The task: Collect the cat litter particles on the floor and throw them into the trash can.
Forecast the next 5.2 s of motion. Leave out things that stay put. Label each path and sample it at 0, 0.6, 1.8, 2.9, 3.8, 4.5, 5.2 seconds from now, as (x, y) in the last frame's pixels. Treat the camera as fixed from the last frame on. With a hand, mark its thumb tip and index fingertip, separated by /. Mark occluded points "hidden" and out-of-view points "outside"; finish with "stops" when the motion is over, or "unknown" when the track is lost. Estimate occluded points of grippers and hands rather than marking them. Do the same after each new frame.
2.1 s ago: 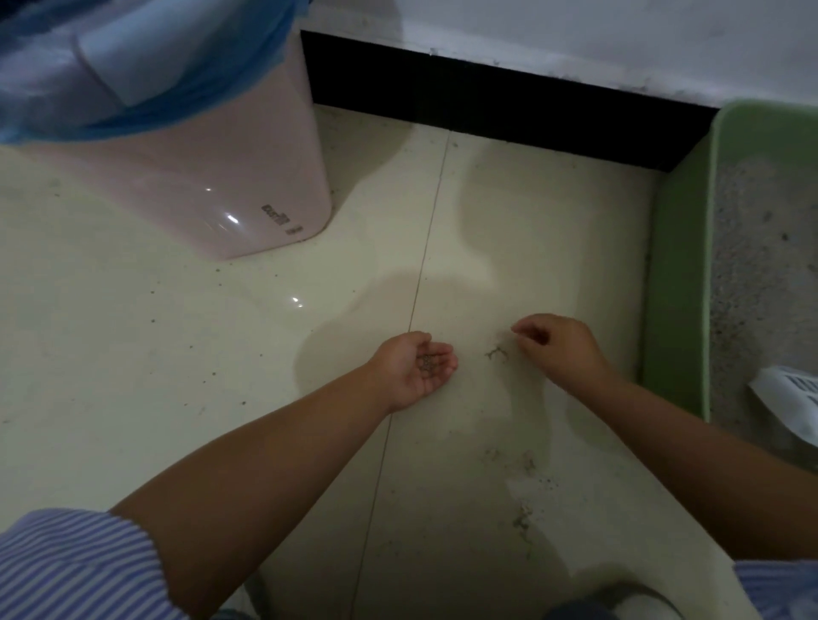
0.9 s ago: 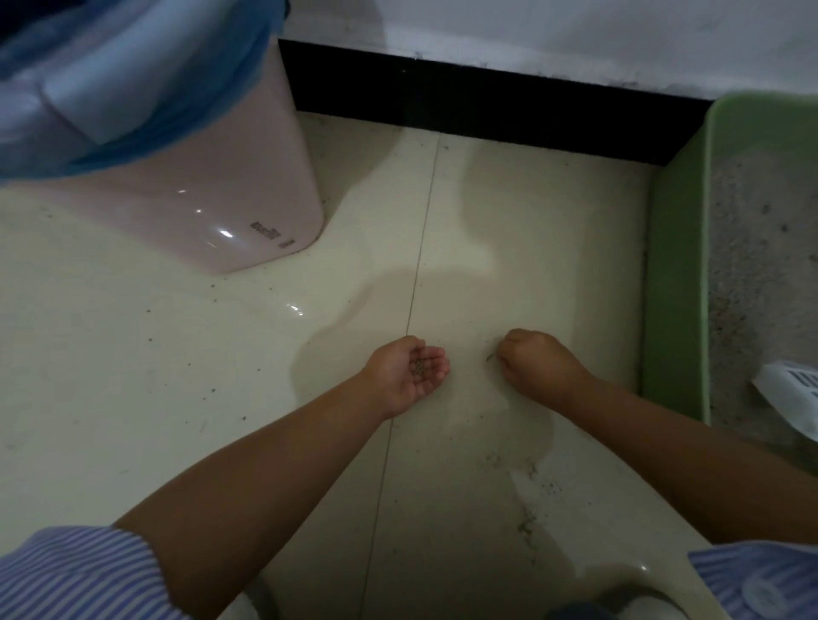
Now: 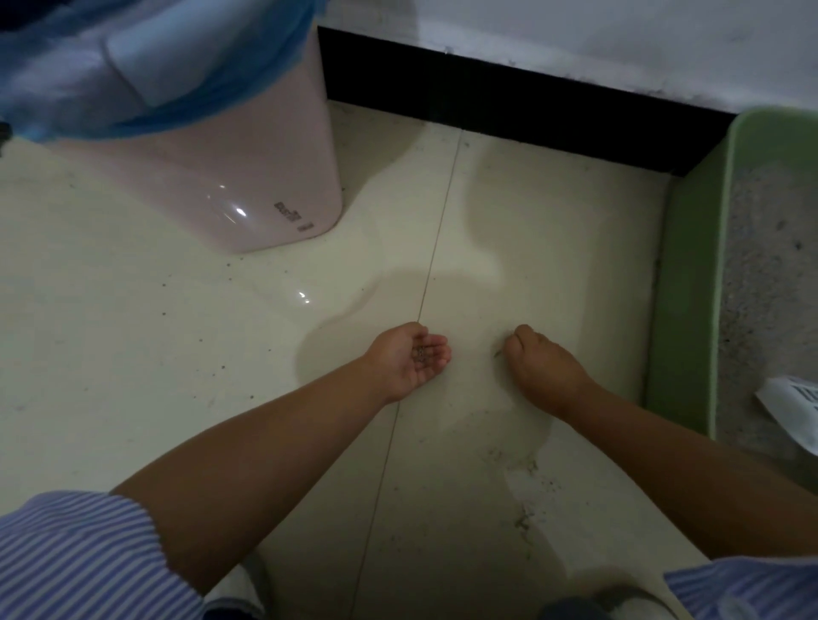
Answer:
handful of grey cat litter particles: (423, 354) (435, 356) (440, 366) (425, 361) (425, 357) (433, 357) (412, 351)
left hand: (424, 336)/(444, 347) (437, 333)/(459, 345) (440, 348)/(457, 357) (427, 342)/(443, 353) (428, 339)/(444, 350) (434, 334)/(457, 345) (412, 331)/(432, 343)
right hand: (523, 353)/(514, 349) (521, 342)/(523, 341) (515, 333)/(518, 338) (522, 348)/(519, 347) (506, 361)/(519, 373) (482, 325)/(472, 332) (474, 374)/(505, 372)

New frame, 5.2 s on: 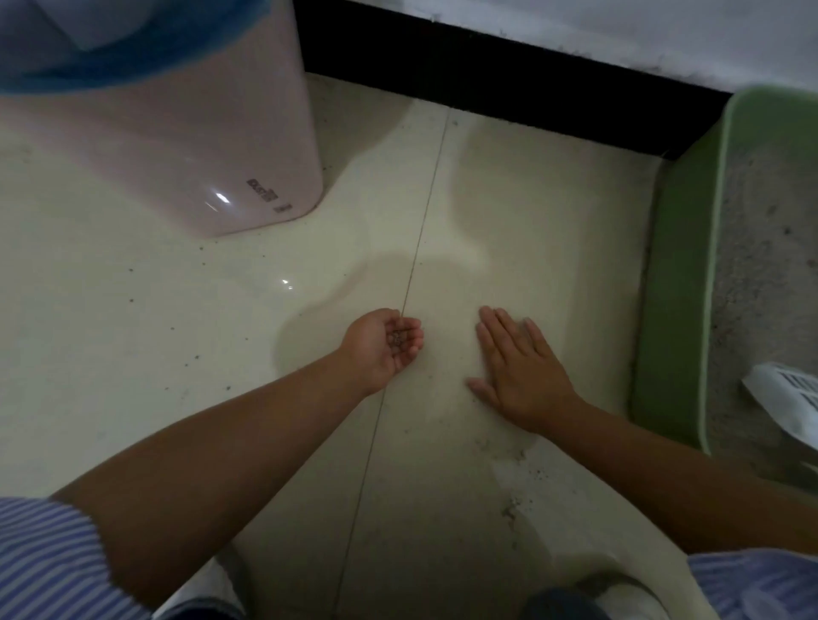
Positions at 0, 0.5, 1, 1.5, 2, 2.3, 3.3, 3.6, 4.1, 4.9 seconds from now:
handful of grey cat litter particles: (397, 339) (408, 340) (409, 345) (407, 349) (411, 343) (415, 347) (412, 346) (419, 346) (413, 343) (415, 312)
left hand: (397, 318)/(417, 330) (409, 316)/(429, 330) (412, 322)/(430, 337) (410, 325)/(429, 341) (411, 320)/(431, 333) (418, 321)/(441, 332) (413, 324)/(436, 335) (420, 325)/(442, 336) (416, 322)/(438, 333) (413, 290)/(436, 299)
right hand: (462, 363)/(493, 360) (473, 351)/(472, 283) (491, 361)/(498, 344) (512, 356)/(505, 351) (527, 382)/(514, 364) (477, 315)/(461, 315) (504, 317)/(499, 325) (505, 324)/(505, 322) (516, 391)/(515, 372) (508, 291)/(495, 284)

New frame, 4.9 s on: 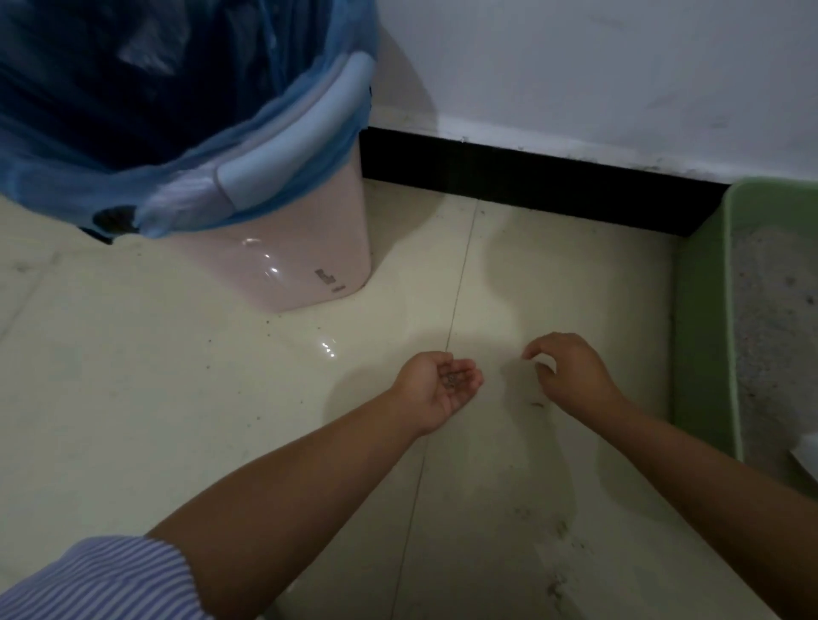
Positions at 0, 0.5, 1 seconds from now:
handful of grey cat litter particles: (452, 380) outside hidden
left hand: (450, 359)/(472, 368) outside (242, 108)/(245, 67)
right hand: (538, 359)/(525, 352) (432, 118)/(432, 120) (309, 39)/(316, 32)

